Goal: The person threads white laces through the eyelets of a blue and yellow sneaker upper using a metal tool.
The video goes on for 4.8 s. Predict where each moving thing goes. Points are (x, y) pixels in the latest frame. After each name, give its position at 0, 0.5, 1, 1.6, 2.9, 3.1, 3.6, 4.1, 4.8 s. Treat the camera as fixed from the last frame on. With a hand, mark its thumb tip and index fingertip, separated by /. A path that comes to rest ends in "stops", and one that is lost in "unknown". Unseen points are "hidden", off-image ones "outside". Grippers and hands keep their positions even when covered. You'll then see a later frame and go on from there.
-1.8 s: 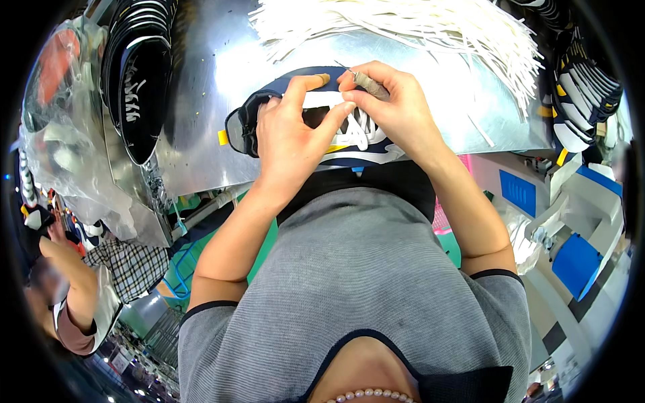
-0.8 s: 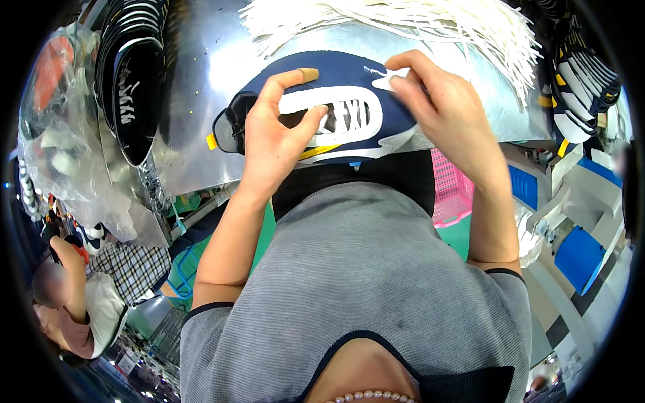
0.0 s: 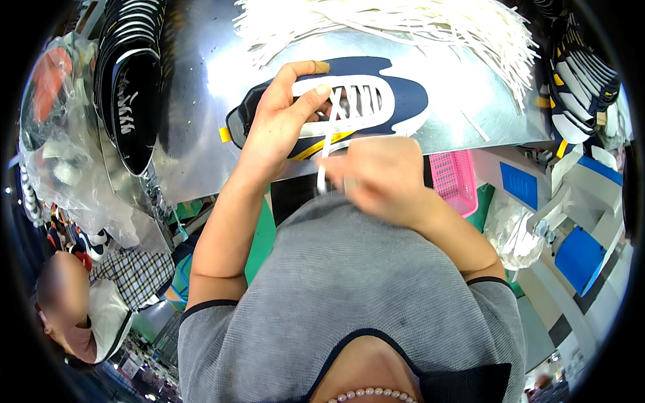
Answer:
navy, white and yellow sneaker upper: (328, 107) (314, 107) (313, 106) (311, 104) (303, 131) (253, 153) (137, 117) (142, 109) (142, 109)
white shoelace: (338, 116) (339, 106) (338, 102) (340, 95) (335, 119) (294, 114) (185, 109) (136, 112) (136, 112)
metal lacing hook tool: (348, 184) (366, 137) (360, 124) (355, 135) (369, 78) (325, 76) (360, 82) (359, 86) (367, 18)
left hand: (324, 87)/(326, 69) (304, 145)/(298, 123) (319, 129)/(305, 117) (322, 131)/(308, 119) (282, 190)/(267, 165) (218, 199)/(230, 134) (153, 53)/(136, 63) outside (235, 11)/outside
right hand: (334, 178)/(326, 166) (335, 139)/(337, 140) (342, 128)/(349, 119) (349, 137)/(362, 140) (356, 83)/(350, 72) (310, 84)/(301, 77) (341, 87)/(344, 81) (342, 88)/(343, 79) (352, 21)/(353, 13)

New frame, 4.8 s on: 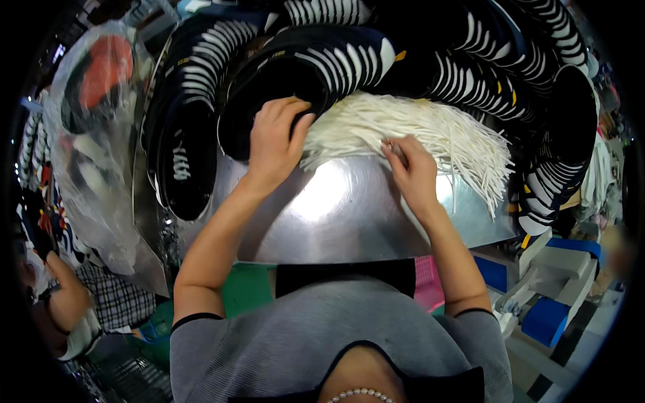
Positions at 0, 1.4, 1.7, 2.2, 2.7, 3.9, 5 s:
metal lacing hook tool: (396, 150) (436, 139) (490, 202) (507, 258) (471, 236) (390, 222) (426, 199)
nested stack of sneaker uppers: (302, 81) (305, 85) (305, 85) (314, 86) (269, 111) stops
navy, white and yellow sneaker upper: hidden (337, 195) (333, 190) (333, 190) (333, 190) (342, 198) (334, 212)
white shoelace: hidden (416, 150) (459, 190) (495, 242) (422, 263) (370, 213) (357, 238)
left hand: (304, 116)/(302, 98) (255, 220)/(282, 185) (277, 215)/(268, 183) (370, 148)/(364, 105) (379, 293)/(383, 288) (362, 193)/(371, 199) (346, 218)/(349, 212)
right hand: (385, 151)/(387, 143) (415, 146)/(413, 141) (466, 201)/(458, 192) (496, 264)/(491, 237) (456, 236)/(449, 224) (370, 218)/(370, 224) (404, 206)/(413, 184)

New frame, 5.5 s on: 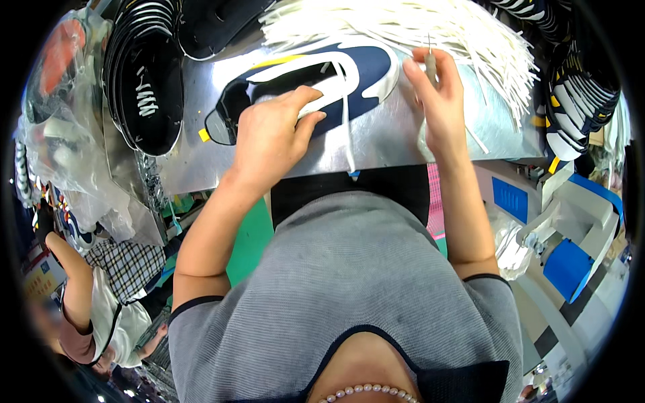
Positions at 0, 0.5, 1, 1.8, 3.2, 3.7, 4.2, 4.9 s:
metal lacing hook tool: (430, 66) (409, 205) (388, 81) (393, 110) (435, 80) (431, 101) (430, 101) (449, 113)
navy, white and yellow sneaker upper: (307, 93) (283, 33) (318, 106) (328, 92) (319, 92) (322, 105) (328, 93) (356, 98)
white shoelace: (345, 113) (377, 113) (373, 114) (365, 72) (362, 138) (356, 140) (354, 133) (388, 135)
left hand: (322, 118)/(313, 97) (297, 36)/(287, 12) (330, 121)/(327, 98) (356, 76)/(340, 79) (333, 126)/(334, 120) (337, 107)/(336, 106) (311, 84)/(305, 85) (361, 100)/(353, 88)
right hand: (406, 65)/(410, 58) (393, 211)/(406, 210) (358, 88)/(356, 79) (385, 107)/(390, 103) (392, 90)/(411, 65) (395, 99)/(417, 87) (400, 98)/(414, 90) (430, 106)/(449, 100)

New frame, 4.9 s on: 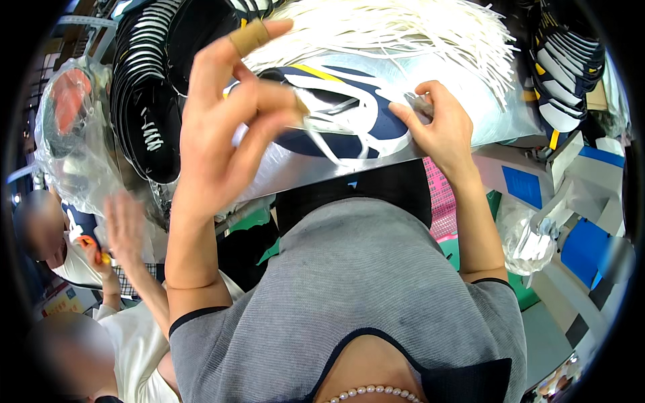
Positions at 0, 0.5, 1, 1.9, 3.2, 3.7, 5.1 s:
metal lacing hook tool: (421, 107) (391, 106) (364, 108) (354, 118) (374, 79) (419, 138) (350, 135)
navy, white and yellow sneaker upper: (328, 111) (322, 109) (320, 120) (323, 124) (337, 116) (338, 114) (322, 115)
white shoelace: (328, 143) (367, 127) (357, 144) (352, 138) (352, 111) (363, 102) (346, 111)
left hand: (294, 118)/(286, 108) (312, 113)/(300, 106) (342, 107)/(334, 105) (340, 118)/(342, 129) (289, 152)/(280, 143) (345, 130)/(330, 120) (341, 149)/(341, 134)
right hand: (399, 105)/(421, 94) (359, 109)/(360, 104) (350, 112)/(365, 85) (356, 119)/(364, 109) (381, 91)/(376, 68) (422, 141)/(423, 123) (353, 129)/(359, 119)

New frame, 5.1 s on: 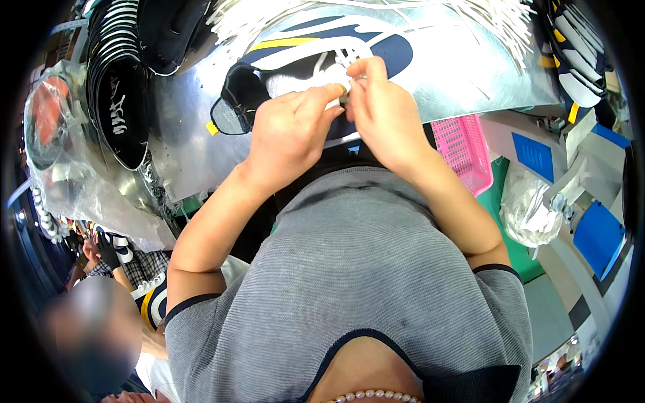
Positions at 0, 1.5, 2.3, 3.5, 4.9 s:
metal lacing hook tool: (348, 97) (368, 72) (425, 73) (388, 69) (390, 75)
navy, white and yellow sneaker upper: (312, 76) (315, 105) (317, 92) (290, 38) (306, 63)
white shoelace: (341, 69) (350, 112) (346, 84) (338, 36) (335, 46)
left hand: (338, 113)/(337, 95) (327, 97)/(299, 70) (310, 85)/(290, 52) (314, 80)/(304, 71) (337, 80)/(316, 71)
right hand: (350, 89)/(357, 78) (341, 80)/(343, 69) (400, 79)/(401, 59) (355, 71)/(363, 68) (375, 72)/(387, 63)

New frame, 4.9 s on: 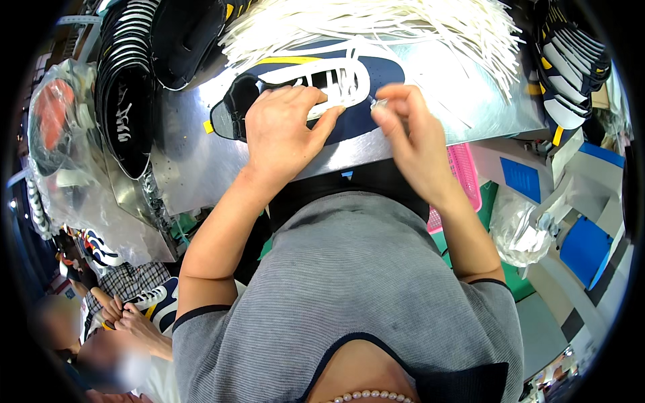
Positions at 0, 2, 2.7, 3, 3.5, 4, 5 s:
metal lacing hook tool: (386, 109) (412, 69) (362, 72) (351, 79) (376, 111) (363, 99) (354, 196)
navy, white and yellow sneaker upper: (310, 93) (310, 121) (306, 123) (306, 123) (308, 120) (306, 122) (312, 111)
white shoelace: (338, 79) (341, 123) (328, 120) (333, 124) (336, 126) (333, 123) (318, 125)
left hand: (338, 111)/(319, 101) (333, 150)/(315, 108) (314, 95)/(304, 83) (321, 98)/(306, 81) (327, 109)/(307, 79) (303, 109)/(298, 80) (310, 87)/(305, 67)
right hand: (373, 106)/(384, 97) (386, 71)/(380, 59) (336, 90)/(335, 93) (330, 95)/(332, 88) (354, 109)/(358, 100) (357, 95)/(356, 83) (321, 170)/(313, 169)

